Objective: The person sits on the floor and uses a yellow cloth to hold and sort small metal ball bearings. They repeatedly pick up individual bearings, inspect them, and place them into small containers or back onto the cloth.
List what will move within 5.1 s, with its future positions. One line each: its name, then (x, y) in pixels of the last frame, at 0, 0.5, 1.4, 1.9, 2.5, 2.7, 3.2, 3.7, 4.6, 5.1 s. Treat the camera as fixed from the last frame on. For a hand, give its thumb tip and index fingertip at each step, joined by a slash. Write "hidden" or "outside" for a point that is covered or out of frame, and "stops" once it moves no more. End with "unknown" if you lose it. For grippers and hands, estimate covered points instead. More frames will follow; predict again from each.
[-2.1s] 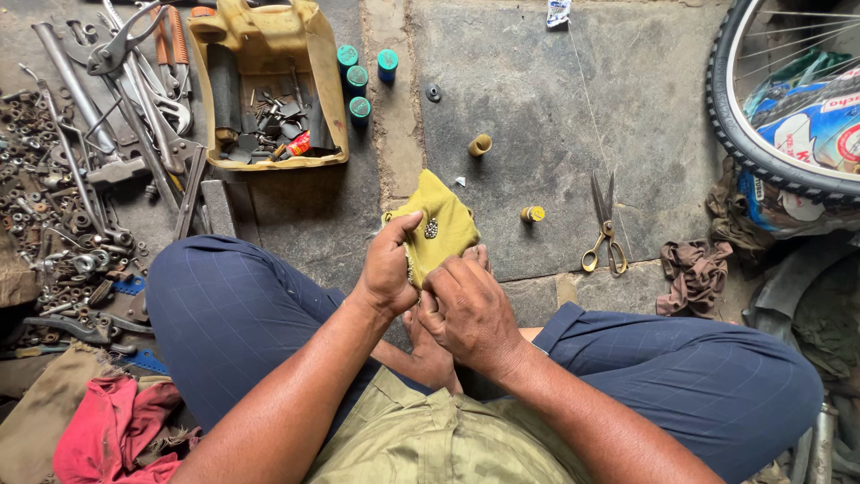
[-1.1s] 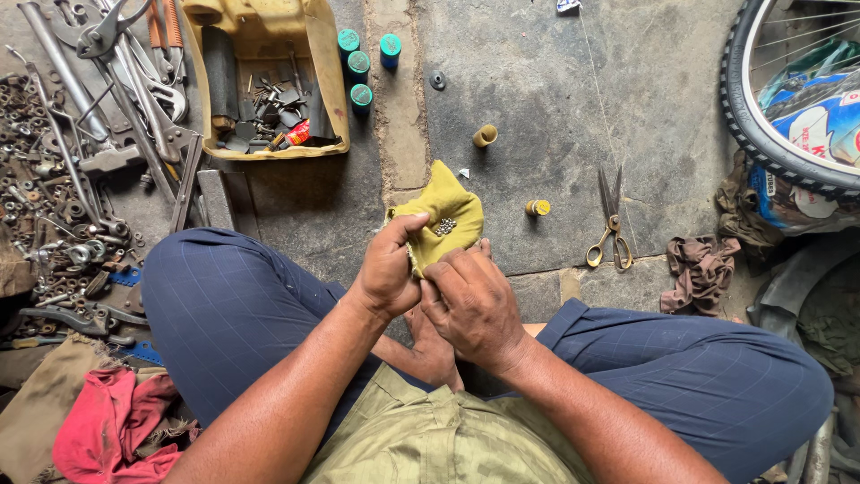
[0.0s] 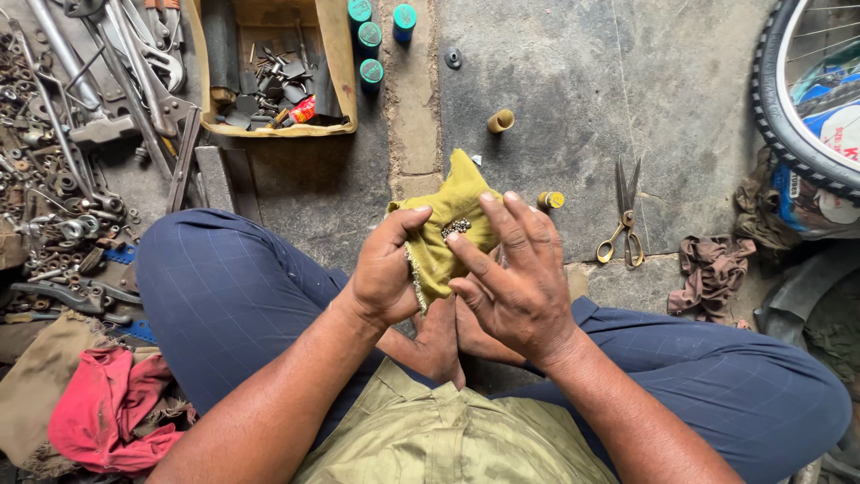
yellow cloth: (449, 222) (463, 243) (468, 240) (459, 236) (453, 222) (453, 220) (480, 272) (460, 250) (453, 254) (454, 242)
pile of small steel ball bearings: (457, 227) (460, 240) (476, 239) (470, 228) (463, 217) (465, 224) (493, 275) (475, 249) (466, 246) (475, 225)
left hand: (422, 209)/(468, 204) (436, 221)/(475, 213) (430, 220)/(473, 213) (421, 215)/(470, 209) (407, 203)/(463, 196) (406, 193)/(474, 201) (459, 249)/(498, 247) (434, 231)/(474, 219) (431, 232)/(466, 222) (435, 225)/(470, 217)
right hand: (450, 282)/(454, 237) (501, 211)/(497, 213) (521, 195)/(514, 196) (528, 201)/(544, 176) (422, 309)/(432, 298) (406, 315)/(412, 301) (434, 105)/(437, 89) (472, 212)/(466, 206) (469, 226)/(469, 210) (484, 192)/(488, 188)

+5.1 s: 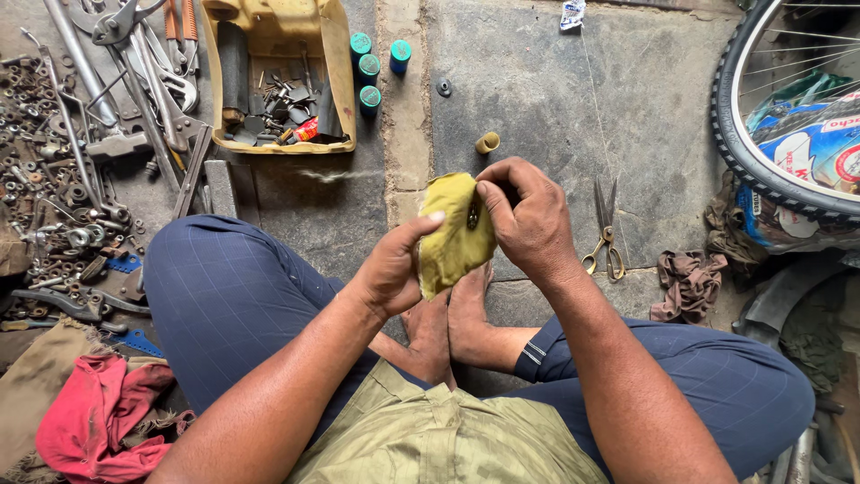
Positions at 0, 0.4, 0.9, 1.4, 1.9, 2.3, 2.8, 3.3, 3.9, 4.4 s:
yellow cloth: (454, 233) (451, 233) (460, 237) (438, 200) (432, 187) (439, 192) (440, 194) (440, 197) (435, 191) (433, 189)
pile of small steel ball bearings: (473, 216) (441, 236) (451, 246) (437, 213) (433, 202) stops
left hand: (436, 216)/(468, 211) (429, 217)/(458, 215) (435, 217)/(470, 213) (404, 187)/(451, 174) (399, 179)/(447, 163) stops
right hand: (482, 184)/(486, 181) (477, 194)/(479, 189) (491, 174)/(491, 164) (438, 254)/(450, 195) (422, 268)/(426, 207) (489, 187)/(489, 185) (460, 212)/(479, 221) (469, 213)/(486, 225) (436, 239)/(441, 208) (421, 257)/(431, 209)

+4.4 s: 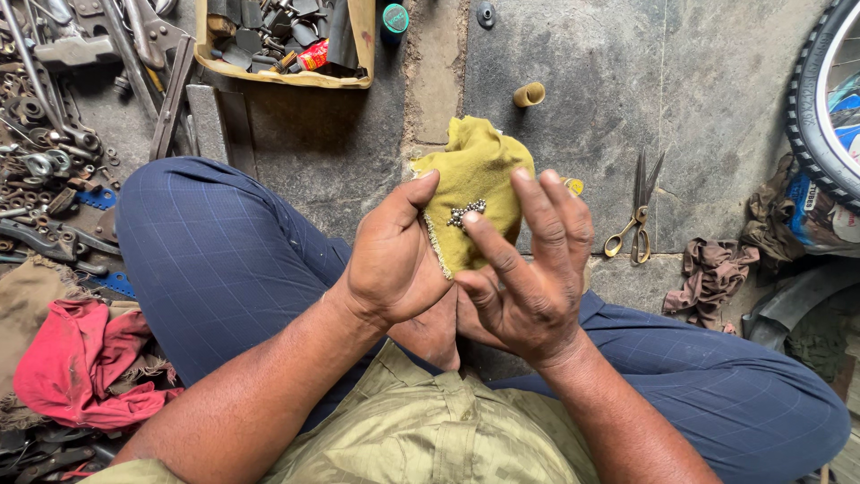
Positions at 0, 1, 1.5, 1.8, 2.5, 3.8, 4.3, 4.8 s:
yellow cloth: (472, 188) (474, 196) (475, 197) (477, 201) (448, 200) (442, 270) (436, 280) (434, 272)
pile of small steel ball bearings: (465, 211) (465, 211) (466, 211) (465, 211) (439, 214) hidden hidden hidden
small blue container: (394, 32) (394, 32) (394, 32) (394, 32) (398, 38) (469, 271) (455, 298) (449, 291)
teal container cap: (395, 17) (395, 17) (395, 17) (395, 17) (400, 21) (467, 259) (450, 284) hidden
left hand: (428, 175)/(490, 162) (431, 175)/(491, 165) (432, 175)/(493, 167) (434, 177)/(490, 168) (417, 187)/(453, 173) (444, 190)/(457, 222) (440, 197)/(458, 218) (431, 191)/(449, 211)
right hand: (453, 277)/(469, 217) (491, 240)/(497, 226) (508, 226)/(512, 206) (534, 208)/(543, 187) (407, 70)/(403, 18) (435, 263)/(475, 236) (454, 290)/(437, 246) (452, 278)/(442, 239)

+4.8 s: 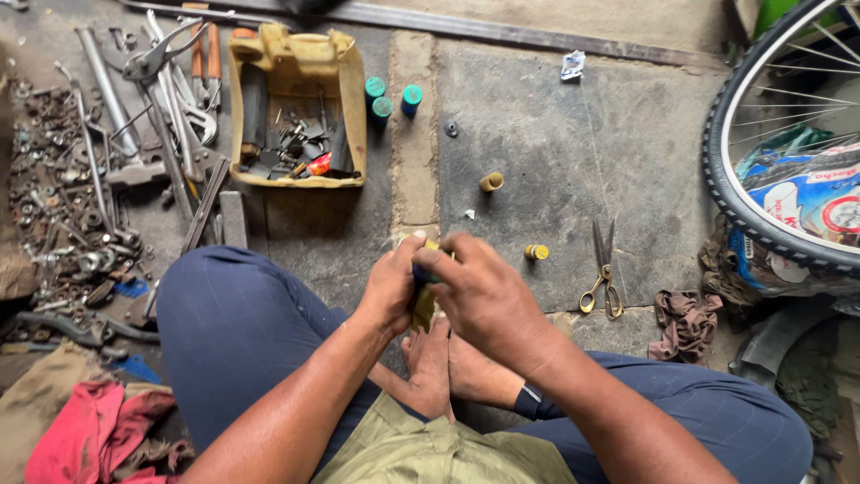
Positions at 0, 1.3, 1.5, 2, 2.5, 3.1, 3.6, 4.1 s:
yellow cloth: (425, 301) (429, 259) (432, 255) (449, 242) (455, 235) (454, 229) (449, 225) (447, 224)
pile of small steel ball bearings: hidden (419, 260) (419, 258) (437, 248) (448, 245) (452, 243) (442, 254) hidden
small blue container: (423, 273) (464, 188) (460, 180) stops
teal container cap: hidden (472, 205) (488, 215) (473, 225) hidden hidden hidden hidden
left hand: (416, 233)/(432, 249) (418, 233)/(434, 232) (415, 230)/(431, 229) (422, 222)/(452, 217) (421, 217)/(462, 212) (420, 214)/(464, 205) (426, 219)/(463, 214) (426, 221)/(460, 216)
right hand: (433, 288)/(422, 255) (454, 204)/(469, 181) (482, 214)/(491, 196) (470, 226)/(470, 216) (495, 243)/(496, 219) (456, 266)/(458, 237) (449, 254)/(447, 238) (454, 249)/(457, 239)

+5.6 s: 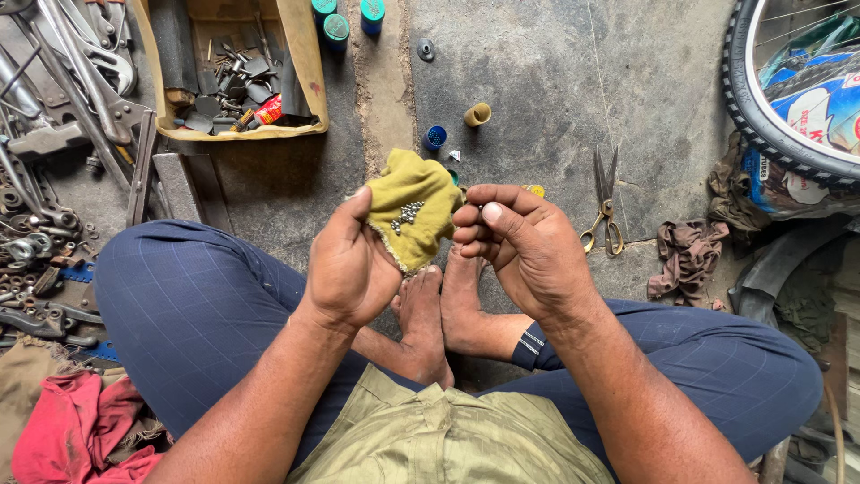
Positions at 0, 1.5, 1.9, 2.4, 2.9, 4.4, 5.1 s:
yellow cloth: (411, 208) (427, 222) (419, 217) (420, 219) (424, 218) (420, 213) (417, 211)
pile of small steel ball bearings: (406, 215) (421, 240) (417, 236) (414, 236) (416, 240) stops
left hand: (361, 188)/(415, 175) (385, 208)/(438, 195) (378, 203)/(431, 188) (376, 205)/(432, 188) (378, 206)/(433, 192) stops
right hand: (493, 208)/(474, 196) (421, 291)/(431, 230) (411, 316)/(415, 254) (417, 300)/(421, 233) (445, 254)/(424, 238) (431, 242)/(427, 218) (422, 244)/(415, 226)

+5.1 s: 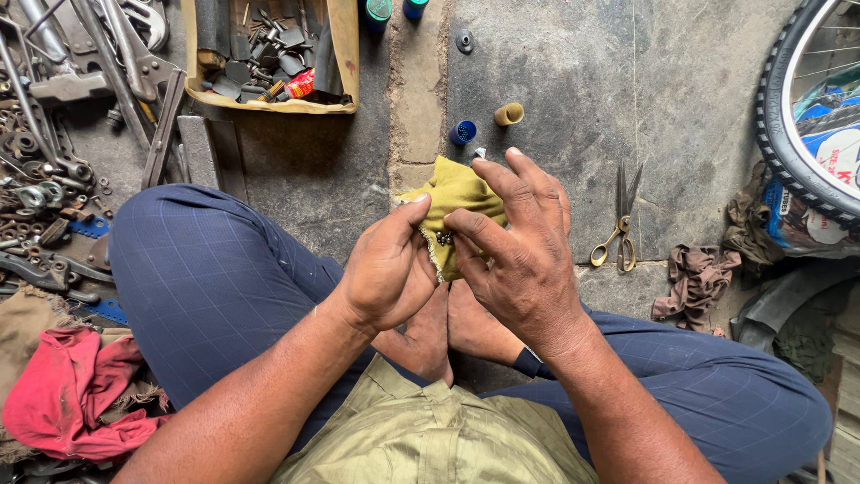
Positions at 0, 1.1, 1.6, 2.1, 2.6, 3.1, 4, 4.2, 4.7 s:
left hand: (420, 198)/(466, 188) (415, 194)/(461, 188) (416, 196)/(460, 190) (423, 200)/(462, 199) (418, 196)/(470, 194) (420, 198)/(464, 193) (417, 192)/(470, 189) (411, 190)/(462, 181) (404, 186)/(454, 175)
right hand: (457, 239)/(454, 221) (555, 202)/(555, 191) (464, 236)/(463, 215) (463, 240)/(469, 228) (514, 225)/(503, 211) (467, 249)/(459, 227) (540, 223)/(523, 212) (558, 201)/(504, 190) (569, 191)/(500, 187)

